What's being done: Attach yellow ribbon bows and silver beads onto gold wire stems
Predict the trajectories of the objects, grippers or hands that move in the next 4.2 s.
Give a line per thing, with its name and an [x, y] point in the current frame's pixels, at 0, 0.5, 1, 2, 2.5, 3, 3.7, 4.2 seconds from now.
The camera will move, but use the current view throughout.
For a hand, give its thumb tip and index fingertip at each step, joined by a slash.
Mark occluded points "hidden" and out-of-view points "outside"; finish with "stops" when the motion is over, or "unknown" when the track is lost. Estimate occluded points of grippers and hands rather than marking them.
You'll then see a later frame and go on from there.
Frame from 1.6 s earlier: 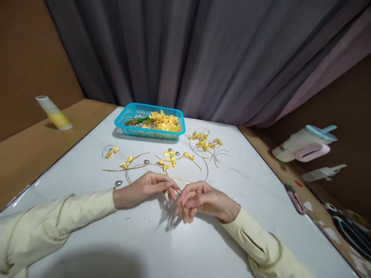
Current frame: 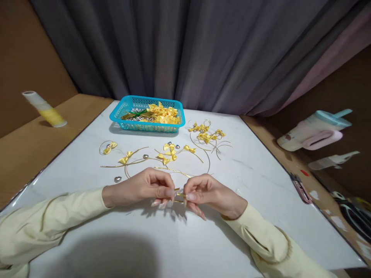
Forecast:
gold wire stem: [179, 195] [179, 204] [176, 208] [179, 186] [177, 186] [178, 186] [178, 183] [181, 183]
left hand: [177, 193]/[171, 201] [178, 211]/[169, 213] [178, 213]/[172, 218] [180, 186]/[174, 198] [176, 188]/[173, 198] [177, 188]/[172, 197] [178, 182]/[174, 191] [167, 174]/[157, 179]
right hand: [187, 196]/[187, 201] [183, 202]/[183, 207] [181, 212]/[177, 213] [180, 186]/[179, 194] [182, 185]/[178, 192] [183, 186]/[180, 193] [185, 183]/[179, 187] [189, 180]/[182, 185]

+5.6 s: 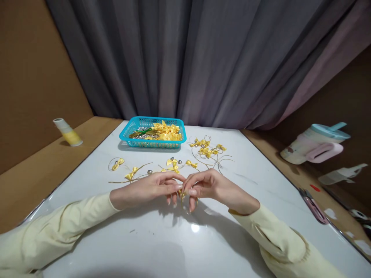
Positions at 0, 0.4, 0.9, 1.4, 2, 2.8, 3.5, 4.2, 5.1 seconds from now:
gold wire stem: [183, 196] [185, 195] [187, 189] [188, 188] [193, 188] [196, 189] stops
yellow ribbon bow with silver bead: [180, 192] [179, 177] [171, 170] [194, 170] [195, 165] [197, 166] [198, 168] [199, 168] [198, 173]
left hand: [184, 185]/[191, 185] [175, 175]/[181, 170] [166, 169]/[174, 165] [182, 177]/[192, 176] [190, 171]/[185, 182] [193, 172]/[184, 181] [194, 170]/[189, 185] [193, 170]/[188, 185] [191, 178]/[189, 188]
right hand: [186, 191]/[187, 199] [188, 192]/[189, 198] [205, 187]/[199, 196] [200, 174]/[196, 182] [205, 169]/[199, 176] [206, 168]/[200, 178] [203, 167]/[198, 176] [206, 171]/[201, 175] [203, 174]/[202, 181]

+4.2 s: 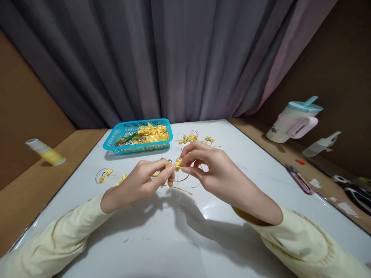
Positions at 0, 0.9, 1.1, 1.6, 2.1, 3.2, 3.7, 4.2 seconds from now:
gold wire stem: [179, 187] [180, 187] [181, 188] [181, 187] [182, 187] [181, 187] [179, 182] [178, 179]
yellow ribbon bow with silver bead: [177, 164] [177, 170] [177, 170] [178, 170] [176, 173] [181, 168] [178, 164] [176, 164]
left hand: [174, 168]/[171, 183] [173, 177]/[173, 187] [174, 175]/[174, 186] [173, 170]/[172, 185] [176, 177]/[173, 185] [176, 173]/[174, 184] [174, 169]/[172, 181] [172, 171]/[173, 181]
right hand: [187, 166]/[181, 172] [184, 169]/[183, 177] [185, 169]/[184, 178] [191, 174]/[185, 178] [192, 176]/[184, 179] [191, 172]/[184, 169] [188, 161]/[187, 156] [180, 166]/[181, 170]

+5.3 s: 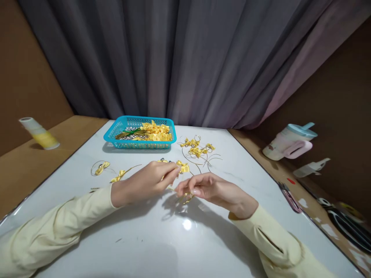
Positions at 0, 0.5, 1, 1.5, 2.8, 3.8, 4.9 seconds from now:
gold wire stem: [185, 196] [184, 179] [188, 189] [183, 202] [184, 201] [181, 194] [176, 198]
yellow ribbon bow with silver bead: [183, 168] [179, 194] [177, 189] [181, 192] [182, 189] [178, 180] [176, 169]
left hand: [178, 170]/[170, 183] [179, 188]/[169, 204] [178, 182]/[174, 199] [179, 191]/[172, 208] [177, 194]/[173, 207] [173, 186]/[167, 199] [168, 178]/[163, 191]
right hand: [194, 193]/[195, 195] [192, 171]/[193, 171] [196, 187]/[197, 189] [185, 193]/[185, 199] [192, 186]/[187, 179] [182, 209]/[180, 222] [169, 187]/[172, 185]

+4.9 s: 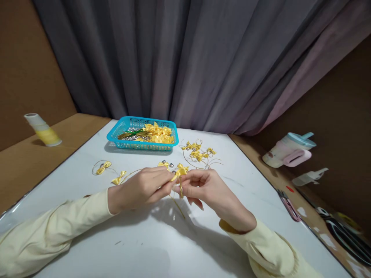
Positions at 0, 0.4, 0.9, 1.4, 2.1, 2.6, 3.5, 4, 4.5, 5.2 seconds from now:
gold wire stem: [179, 202] [179, 204] [180, 202] [181, 202] [183, 195] [180, 188] [180, 187] [180, 188] [180, 188] [178, 182]
yellow ribbon bow with silver bead: [180, 172] [182, 180] [186, 188] [186, 189] [183, 180] [182, 168] [182, 166] [183, 167] [183, 168] [180, 166]
left hand: [172, 181]/[166, 194] [174, 189]/[171, 198] [176, 194]/[172, 208] [175, 197]/[172, 209] [174, 187]/[171, 201] [174, 173]/[173, 187] [175, 167]/[177, 182] [176, 167]/[176, 182] [175, 169]/[176, 185] [172, 170]/[168, 187]
right hand: [173, 190]/[175, 188] [181, 176]/[181, 176] [188, 162]/[186, 162] [203, 151]/[201, 148] [189, 188]/[188, 197] [194, 184]/[193, 194] [197, 180]/[197, 190] [198, 180]/[198, 190] [198, 179]/[196, 190] [203, 169]/[200, 176]

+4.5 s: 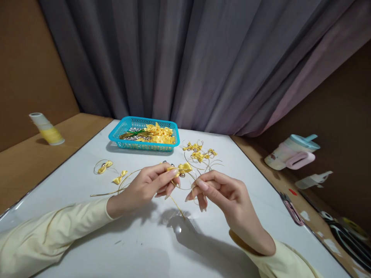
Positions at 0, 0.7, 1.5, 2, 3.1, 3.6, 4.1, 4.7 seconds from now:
gold wire stem: [181, 189] [179, 182] [180, 195] [181, 195] [172, 193] [180, 180] [182, 185] [182, 185]
yellow ribbon bow with silver bead: [183, 169] [181, 167] [184, 178] [183, 181] [182, 165] [181, 163] [183, 166] [183, 166]
left hand: [176, 170]/[176, 185] [173, 171]/[169, 188] [179, 180]/[171, 198] [183, 180]/[174, 199] [176, 163]/[176, 178] [175, 162]/[175, 177] [176, 166]/[177, 181] [176, 165]/[177, 181]
right hand: [199, 180]/[197, 191] [204, 170]/[200, 177] [188, 178]/[187, 188] [189, 178]/[188, 188] [184, 213]/[169, 222] [200, 179]/[199, 185] [195, 178]/[193, 191] [197, 177]/[196, 190]

